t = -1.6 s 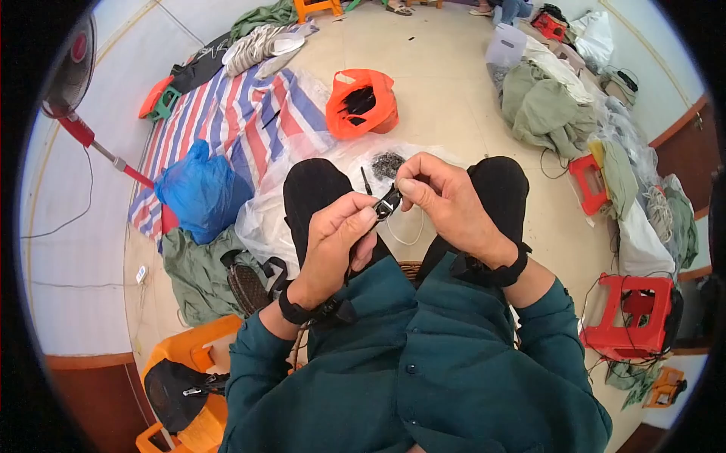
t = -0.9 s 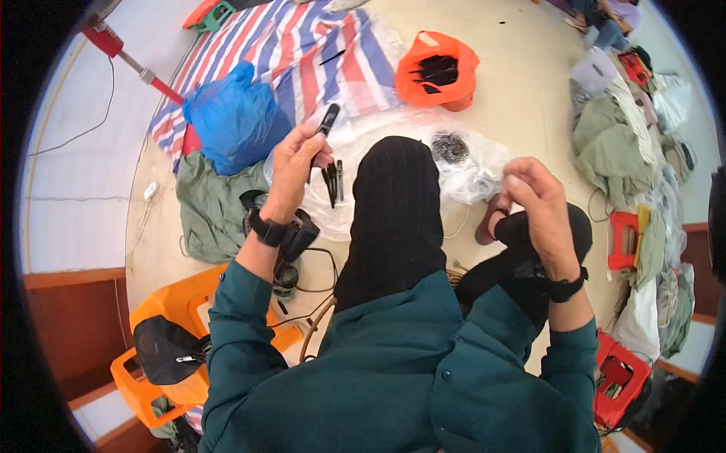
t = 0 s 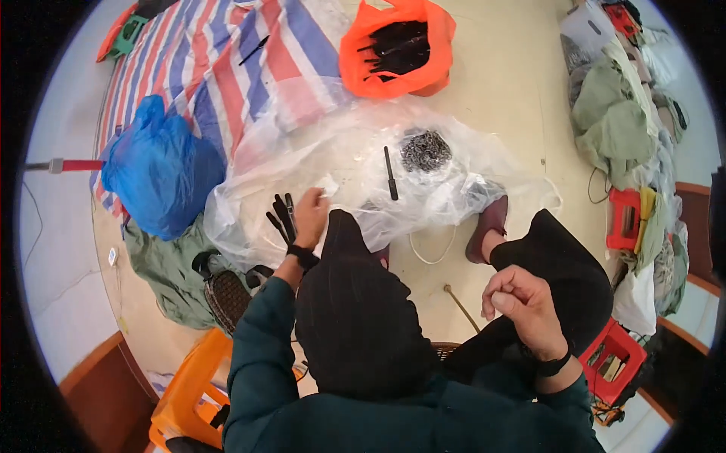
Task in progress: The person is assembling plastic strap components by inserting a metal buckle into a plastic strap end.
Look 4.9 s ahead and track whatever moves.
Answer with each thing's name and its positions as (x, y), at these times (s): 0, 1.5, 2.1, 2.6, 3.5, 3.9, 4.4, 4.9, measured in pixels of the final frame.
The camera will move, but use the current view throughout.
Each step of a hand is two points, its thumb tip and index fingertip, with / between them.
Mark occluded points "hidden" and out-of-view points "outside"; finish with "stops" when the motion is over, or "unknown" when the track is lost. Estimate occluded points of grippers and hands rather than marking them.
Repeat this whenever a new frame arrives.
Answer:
left hand: (323, 204)/(321, 193) (331, 310)/(346, 285) (314, 341)/(322, 310) (315, 351)/(322, 312) (318, 353)/(322, 314) (324, 354)/(330, 318) (322, 346)/(341, 314) (340, 323)/(358, 298)
right hand: (494, 298)/(490, 295) (429, 195)/(426, 198) (426, 177)/(427, 172) (410, 185)/(411, 183) (406, 175)/(410, 183) (408, 186)/(409, 187) (421, 169)/(424, 172) (423, 153)/(426, 153)

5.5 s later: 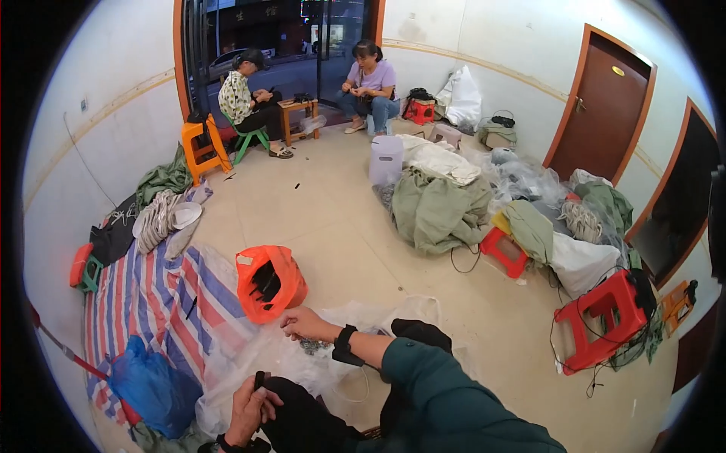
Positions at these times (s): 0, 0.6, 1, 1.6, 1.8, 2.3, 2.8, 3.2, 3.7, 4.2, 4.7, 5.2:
black plastic strap: (260, 383) (349, 435) (354, 434) (355, 433) (355, 426) (374, 424) (383, 411) (398, 386) (411, 366) (417, 371) (401, 383) (399, 390)
small metal buckle: hidden (381, 414) (389, 413) (401, 411) (399, 412) (417, 409) (434, 396) (441, 370) (437, 362) (439, 373) (428, 386) (428, 397)
left hand: (261, 390)/(269, 381) (356, 439)/(363, 439) (352, 438)/(359, 436) (352, 437)/(358, 429) (352, 436)/(359, 425) (370, 432)/(375, 425) (378, 418)/(380, 421) (392, 397)/(396, 386) (406, 374)/(410, 366) (414, 379)/(417, 371) (414, 391)/(420, 385) (416, 400)/(421, 396)
right hand: (285, 328)/(284, 326) (386, 415)/(375, 414) (404, 408)/(391, 407) (409, 413)/(395, 407) (404, 415)/(389, 408) (423, 411)/(408, 402) (438, 400)/(427, 388) (446, 375)/(436, 361) (442, 368)/(434, 355) (443, 378)/(436, 364) (432, 392)/(429, 376) (431, 406)/(427, 387)

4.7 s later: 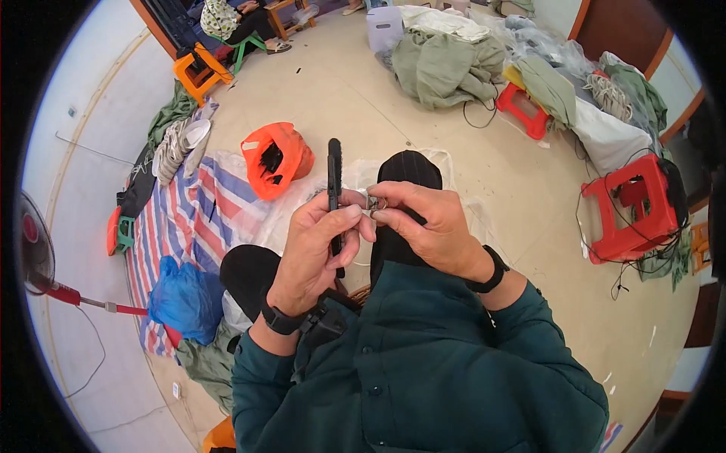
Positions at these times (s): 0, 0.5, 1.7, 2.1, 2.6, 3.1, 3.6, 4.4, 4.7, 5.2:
black plastic strap: (335, 195) (327, 200) (320, 211) (330, 217) (359, 231) (361, 249) (364, 262) (333, 255) (319, 265) (302, 267)
small metal buckle: (373, 204) (367, 214) (358, 232) (368, 248) (391, 215) (380, 223) (368, 258) (345, 254) (325, 262) (313, 262)
left hand: (351, 206)/(363, 202) (349, 215)/(359, 213) (348, 228)/(349, 200) (359, 245)/(362, 213) (345, 239)/(357, 232) (347, 251)/(359, 251) (353, 262)/(365, 265) (309, 268)/(315, 254) (296, 266)/(311, 277) (270, 267)/(290, 281)
right hand: (381, 213)/(375, 191) (374, 228)/(365, 199) (371, 231)/(359, 216) (376, 251)/(361, 238) (398, 222)/(392, 201) (388, 226)/(376, 206) (381, 264)/(372, 240) (357, 264)/(340, 247) (336, 274)/(320, 255) (320, 271)/(305, 254)

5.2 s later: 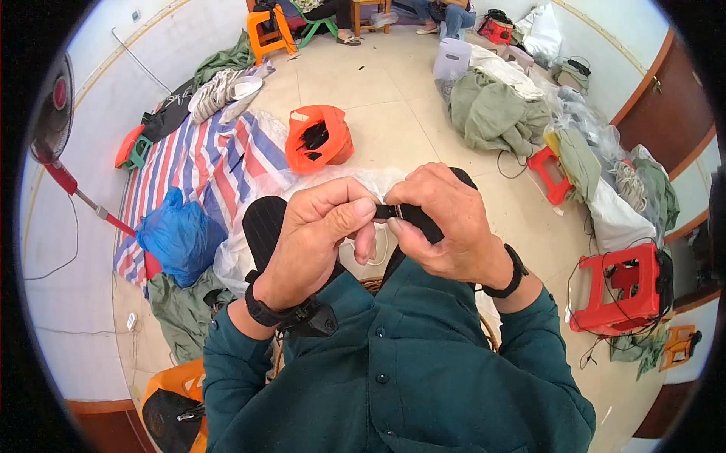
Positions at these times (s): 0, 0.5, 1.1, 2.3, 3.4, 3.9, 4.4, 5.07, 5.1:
black plastic strap: (390, 212) (384, 210) (362, 205) (377, 217) (377, 236) (378, 231) (369, 220) stops
small metal buckle: (398, 212) (397, 211) (373, 205) (381, 215) (385, 234) (387, 229) (386, 217) (373, 221) (373, 221)
left hand: (366, 200)/(374, 220) (348, 194)/(361, 218) (312, 189)/(333, 216) (351, 210)/(358, 233) (351, 229)/(362, 239) (346, 220)/(350, 235) (310, 207)/(317, 222) (351, 225)/(351, 225) (351, 225)/(351, 225)
right hand: (395, 225)/(400, 201) (396, 221)/(399, 197) (372, 219)/(366, 190) (390, 232)/(375, 202) (384, 253)/(380, 221) (383, 246)/(377, 211) (385, 236)/(380, 203) (384, 237)/(369, 204) (385, 236)/(370, 203)

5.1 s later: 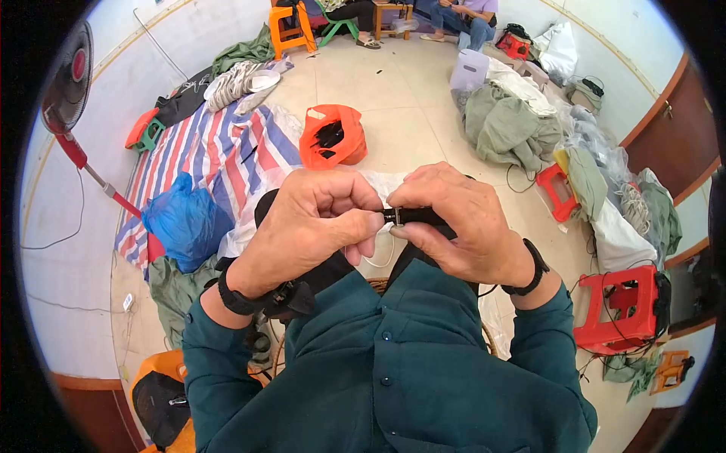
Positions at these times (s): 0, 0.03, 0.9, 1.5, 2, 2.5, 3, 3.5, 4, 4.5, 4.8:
black plastic strap: (397, 215) (397, 215) (390, 224) (405, 225) (400, 218) (396, 217) (403, 216) (398, 223) (396, 226) (398, 231) (399, 233)
small metal buckle: (397, 216) (397, 216) (394, 224) (406, 224) (410, 216) (405, 215) (414, 212) (404, 220) (400, 225) (407, 230) (402, 233)
left hand: (376, 218)/(376, 219) (376, 218)/(375, 219) (380, 222)/(374, 226) (402, 222)/(395, 240) (383, 206)/(390, 226) (377, 204)/(385, 222) (380, 210)/(389, 219) (372, 215)/(380, 222) (378, 221)/(377, 232) (381, 226)/(383, 236) (382, 234)/(378, 237)
right hand: (405, 233)/(397, 199) (406, 232)/(397, 198) (410, 226)/(403, 212) (417, 226)/(416, 214) (414, 214)/(408, 205) (418, 211)/(402, 202) (412, 230)/(405, 198) (412, 239)/(401, 206) (402, 244)/(394, 206) (404, 245)/(399, 215) (401, 245)/(395, 217)

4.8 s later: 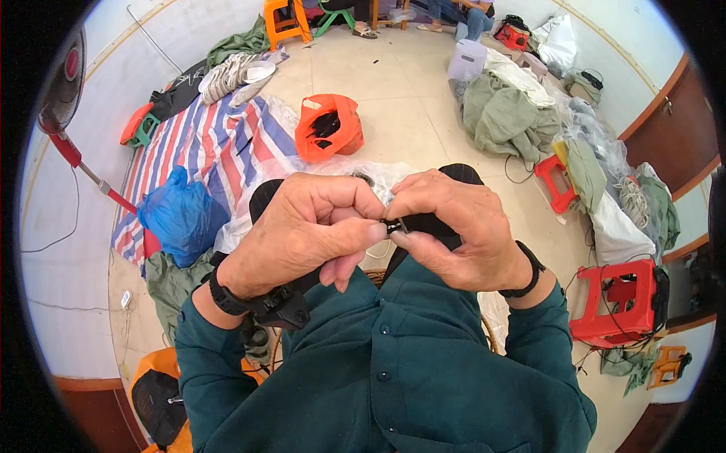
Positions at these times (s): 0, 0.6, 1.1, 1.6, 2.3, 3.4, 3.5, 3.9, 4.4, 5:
black plastic strap: (398, 225) (397, 233) (387, 237) (394, 236) (385, 234) (408, 187) (406, 187) (401, 193) (397, 197) (393, 205)
small metal buckle: (402, 225) (391, 234) (393, 237) (395, 236) hidden (414, 182) (417, 178) (405, 190) (397, 197) (394, 203)
left hand: (381, 227)/(377, 230) (370, 234)/(370, 238) (373, 236)/(368, 237) (386, 237)/(389, 249) (385, 241)/(381, 249) (357, 190)/(369, 179) (364, 191)/(373, 183) (388, 192)/(395, 205) (383, 202)/(393, 204) (385, 214)/(398, 209)
right hand: (401, 238)/(395, 210) (403, 245)/(390, 220) (407, 236)/(400, 224) (408, 237)/(408, 226) (395, 241)/(399, 226) (423, 192)/(409, 170) (430, 190)/(408, 171) (424, 194)/(397, 176) (414, 186)/(400, 195) (402, 167)/(406, 186)

